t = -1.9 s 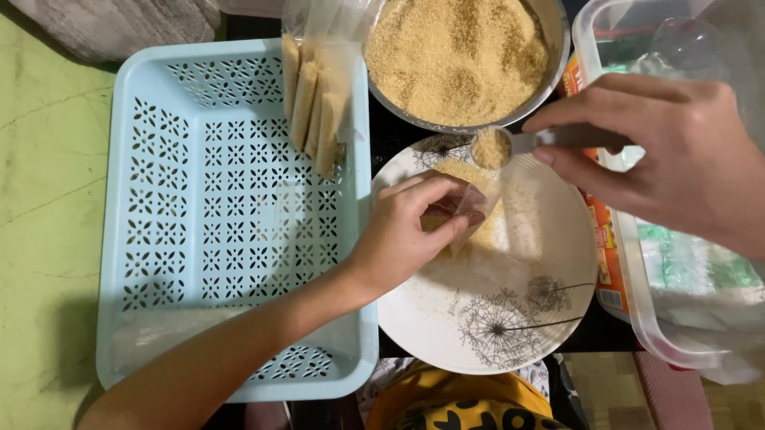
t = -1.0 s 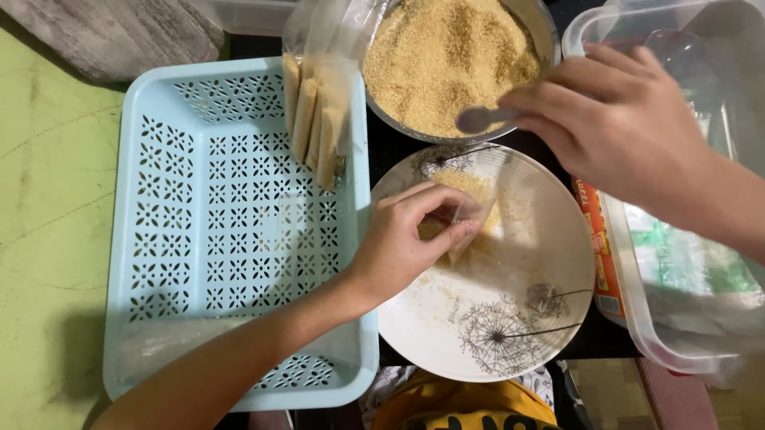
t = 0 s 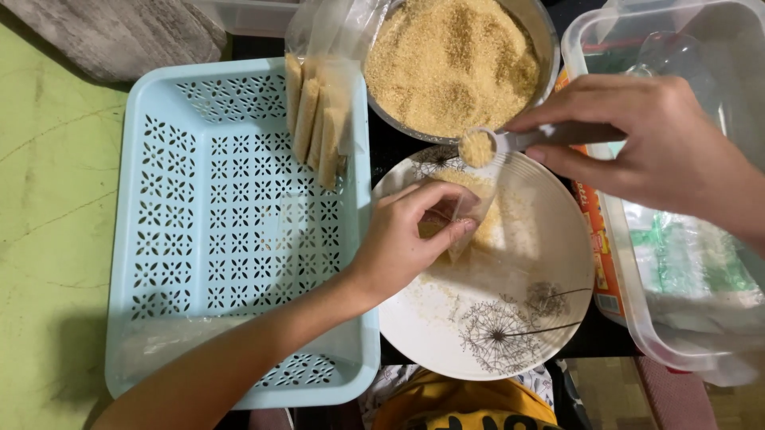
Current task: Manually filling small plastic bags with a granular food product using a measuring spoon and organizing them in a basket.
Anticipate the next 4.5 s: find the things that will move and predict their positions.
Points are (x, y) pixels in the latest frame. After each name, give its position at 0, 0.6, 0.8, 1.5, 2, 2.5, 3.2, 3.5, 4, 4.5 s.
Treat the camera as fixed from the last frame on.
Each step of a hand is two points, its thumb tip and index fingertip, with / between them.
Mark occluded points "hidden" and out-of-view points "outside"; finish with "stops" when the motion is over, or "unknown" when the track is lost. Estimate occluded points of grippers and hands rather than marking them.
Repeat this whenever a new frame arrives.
metal measuring spoon: (524, 140) (520, 165) (514, 165) (451, 84) (495, 114) (525, 157) (510, 95) (467, 105) (516, 140) (522, 163)
right hand: (537, 149)/(511, 127) (540, 164)/(523, 151) (552, 147)/(525, 156) (459, 78)/(469, 73) (512, 114)/(506, 112) (535, 152)/(532, 144) (515, 93)/(519, 82) (473, 100)/(471, 89) (522, 149)/(510, 133) (530, 168)/(522, 152)

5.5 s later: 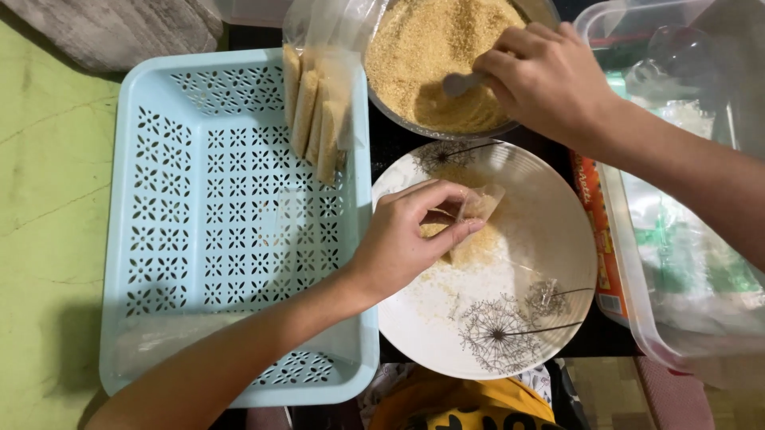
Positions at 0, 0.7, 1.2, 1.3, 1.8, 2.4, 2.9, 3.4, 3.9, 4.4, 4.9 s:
metal measuring spoon: (473, 80) (525, 145) (523, 159) (519, 161) (528, 180) (527, 206) stops
narrow clear plastic bag: (475, 215) (470, 218) (470, 215) (470, 216) (468, 216) (465, 214) (488, 201) (485, 214) (504, 200) (495, 200) (512, 204)
left hand: (481, 228)/(477, 202) (476, 226)/(470, 196) (476, 227)/(468, 200) (474, 228)/(470, 199) (471, 226)/(472, 198) (457, 212)/(462, 180) (491, 268)/(499, 216) (478, 263)/(488, 232) (482, 274)/(440, 272) (472, 260)/(482, 245) (476, 271)/(475, 269)
right hand: (474, 78)/(475, 68) (540, 156)/(526, 131) (538, 155)/(529, 146) (538, 154)/(530, 147) (532, 176)/(519, 163) (486, 187)/(473, 168) (526, 151)/(542, 147) (500, 192)/(476, 193) (525, 139)/(508, 159) (535, 146)/(496, 131) (559, 129)/(545, 130)

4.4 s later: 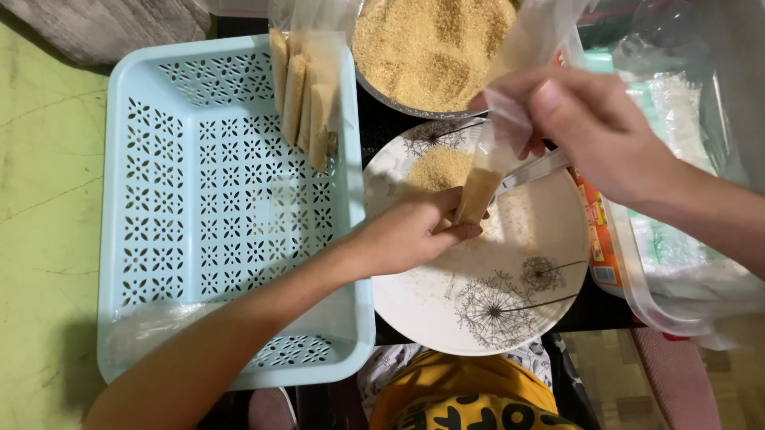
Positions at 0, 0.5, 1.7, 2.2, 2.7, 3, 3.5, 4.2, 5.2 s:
narrow clear plastic bag: (486, 173) (503, 176) (462, 219) (494, 165) (564, 93) (505, 165) (358, 71) (294, 105) (299, 111)
left hand: (467, 237)/(476, 223) (471, 248)/(470, 247) (477, 223)/(485, 246) (483, 231)/(477, 261) (480, 256)/(470, 278) (475, 265)/(487, 239) (471, 269)/(482, 257) (469, 261)/(479, 255) (434, 244)/(447, 242)
right hand: (521, 111)/(484, 101) (545, 92)/(532, 96) (482, 167)/(461, 170) (555, 48)/(532, 57) outside (533, 126)/(508, 131) outside (327, 13)/(335, 27) (479, 189)/(463, 186)

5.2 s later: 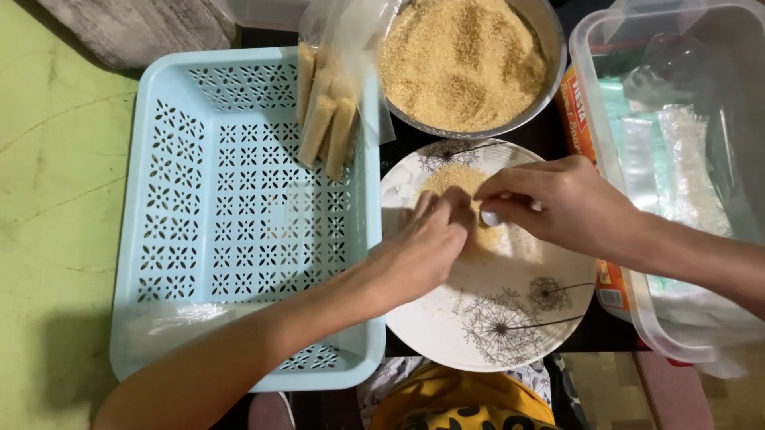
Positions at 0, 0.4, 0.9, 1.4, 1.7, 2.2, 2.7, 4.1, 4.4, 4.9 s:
left hand: (444, 256)/(457, 254) (461, 234)/(474, 216) (433, 156)/(457, 166) (433, 157)/(460, 161) (436, 158)/(471, 176) (466, 196)/(480, 189) (456, 231)/(474, 200) (472, 199)/(464, 153) (419, 146)/(429, 137) (449, 191)/(455, 159)
right hand: (493, 204)/(478, 200) (519, 200)/(478, 188) (485, 279)/(447, 209) (510, 240)/(464, 218) (494, 241)/(460, 189) (496, 211)/(503, 217) (517, 181)/(488, 177) (499, 201)/(507, 190) (498, 181)/(496, 169) (490, 209)/(502, 211)

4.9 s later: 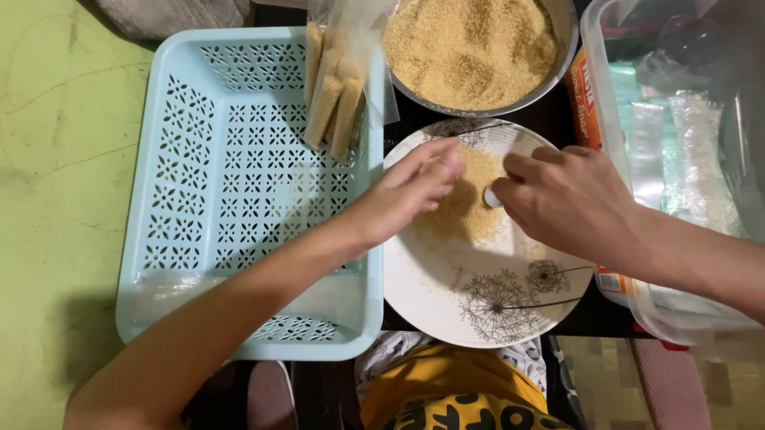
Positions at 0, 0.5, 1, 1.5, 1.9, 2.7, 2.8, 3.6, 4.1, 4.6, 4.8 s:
narrow clear plastic bag: hidden hidden hidden (296, 236) (418, 168) (474, 208) (473, 220) (472, 206) (476, 212) (473, 212) (468, 213)
left hand: (449, 162)/(459, 136) (395, 192)/(398, 176) (322, 181)/(315, 177) (362, 170)/(350, 194) (416, 126)/(405, 151) (471, 177)/(465, 173) (491, 208)/(483, 200) (472, 175)/(467, 167) (477, 192)/(468, 186) (475, 191)/(471, 186) (472, 185)/(469, 181)
right hand: (492, 188)/(504, 191) (484, 184)/(455, 176) (395, 223)/(371, 215) (409, 194)/(390, 145) (478, 155)/(471, 168) (498, 195)/(478, 185) (501, 170)/(474, 179) (480, 191)/(479, 172) (494, 149)/(473, 112) (503, 158)/(468, 118) (501, 161)/(472, 123)

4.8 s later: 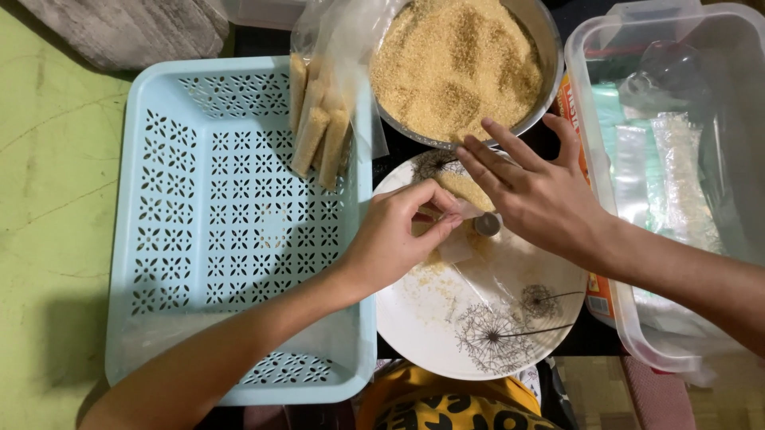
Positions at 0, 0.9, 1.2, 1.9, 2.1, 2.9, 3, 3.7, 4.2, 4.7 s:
metal measuring spoon: (493, 222) (493, 222) (493, 222) (493, 222) (493, 222) (524, 97) (540, 81) (476, 69) (437, 73) (460, 105)
narrow clear plastic bag: (459, 248) (461, 248) (463, 249) (461, 255) (455, 255) (449, 255) stops
left hand: (461, 220)/(458, 215) (462, 222)/(450, 217) (454, 227)/(456, 219) (471, 237)/(459, 224) (467, 241)/(460, 232) (469, 245)/(465, 237) stops
right hand: (489, 186)/(460, 150) (479, 192)/(484, 196) (466, 204)/(484, 201) (468, 230)/(473, 216) (505, 203)/(500, 182) (518, 94)/(535, 83) (523, 94)/(550, 72) (500, 65)/(477, 77) (492, 59)/(449, 64) (501, 99)/(466, 105)

